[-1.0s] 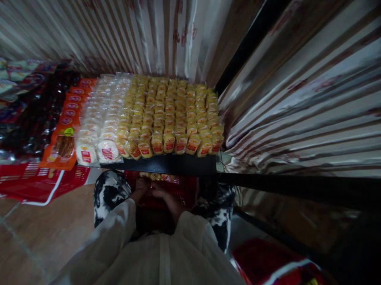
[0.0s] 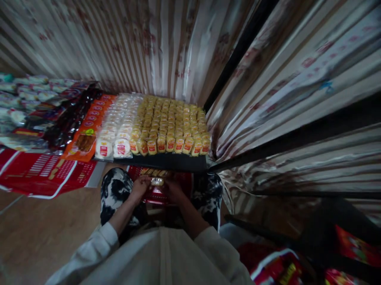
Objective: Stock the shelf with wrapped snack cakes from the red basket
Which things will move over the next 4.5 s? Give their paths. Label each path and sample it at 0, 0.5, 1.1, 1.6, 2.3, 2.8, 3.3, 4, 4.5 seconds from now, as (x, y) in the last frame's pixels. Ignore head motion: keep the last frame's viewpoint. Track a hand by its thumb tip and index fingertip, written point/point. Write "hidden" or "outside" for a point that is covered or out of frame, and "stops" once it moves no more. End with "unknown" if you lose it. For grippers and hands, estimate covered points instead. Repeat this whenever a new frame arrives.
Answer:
yellow wrapped snack cake: (157, 181) (153, 183) (149, 185) (151, 191) (157, 185) (164, 174) (180, 163) (190, 152) (189, 149)
left hand: (149, 181)/(152, 180) (143, 186)/(144, 186) (147, 190)/(148, 190) (148, 187)/(152, 195) (147, 182)/(154, 190) (167, 178)/(163, 173) (178, 166)/(179, 157) (189, 155)/(189, 148) (185, 155)/(186, 149)
right hand: (163, 178)/(162, 178) (159, 177)/(157, 181) (154, 187)/(151, 178) (151, 191)/(151, 181) (163, 179)/(165, 177) (171, 177)/(171, 181) (181, 176)/(185, 169) (190, 171)/(189, 159) (190, 166)/(189, 155)

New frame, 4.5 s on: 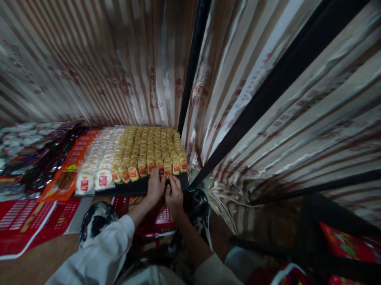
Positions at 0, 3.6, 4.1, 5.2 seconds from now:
yellow wrapped snack cake: hidden (147, 210) (152, 194) (159, 171)
left hand: (164, 175)/(164, 169) (143, 219)/(143, 213) (147, 207)/(145, 207) (157, 178)/(155, 176)

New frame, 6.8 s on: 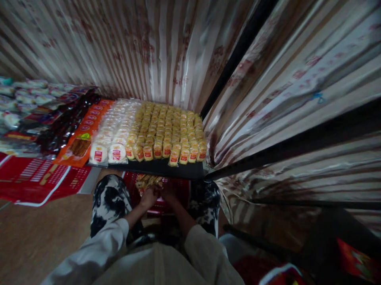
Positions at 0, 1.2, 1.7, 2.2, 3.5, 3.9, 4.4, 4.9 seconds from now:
yellow wrapped snack cake: hidden hidden (155, 188) (156, 188) (165, 153) stops

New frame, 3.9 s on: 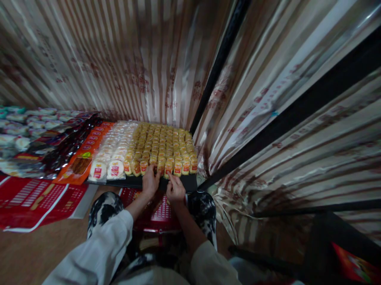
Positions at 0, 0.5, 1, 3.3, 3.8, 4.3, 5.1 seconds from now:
left hand: (159, 170)/(157, 167) (159, 170)/(158, 165) (154, 176)/(153, 168) (142, 198)/(144, 202) (147, 207)/(148, 196) (149, 203)/(148, 198) (151, 208)/(150, 204)

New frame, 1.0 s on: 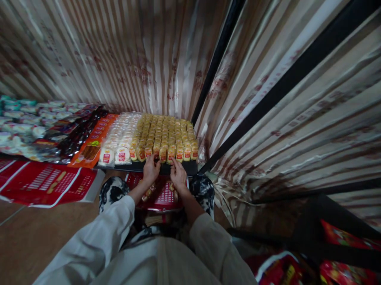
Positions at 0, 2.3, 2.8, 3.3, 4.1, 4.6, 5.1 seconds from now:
yellow wrapped snack cake: hidden hidden (153, 188) (154, 184) (159, 184) (162, 175) (155, 162)
left hand: (158, 161)/(157, 154) (147, 184)/(149, 188) (152, 191)/(152, 182) (154, 185)/(153, 182) (156, 188)/(155, 186) (161, 183)/(158, 178) (154, 166)/(150, 166)

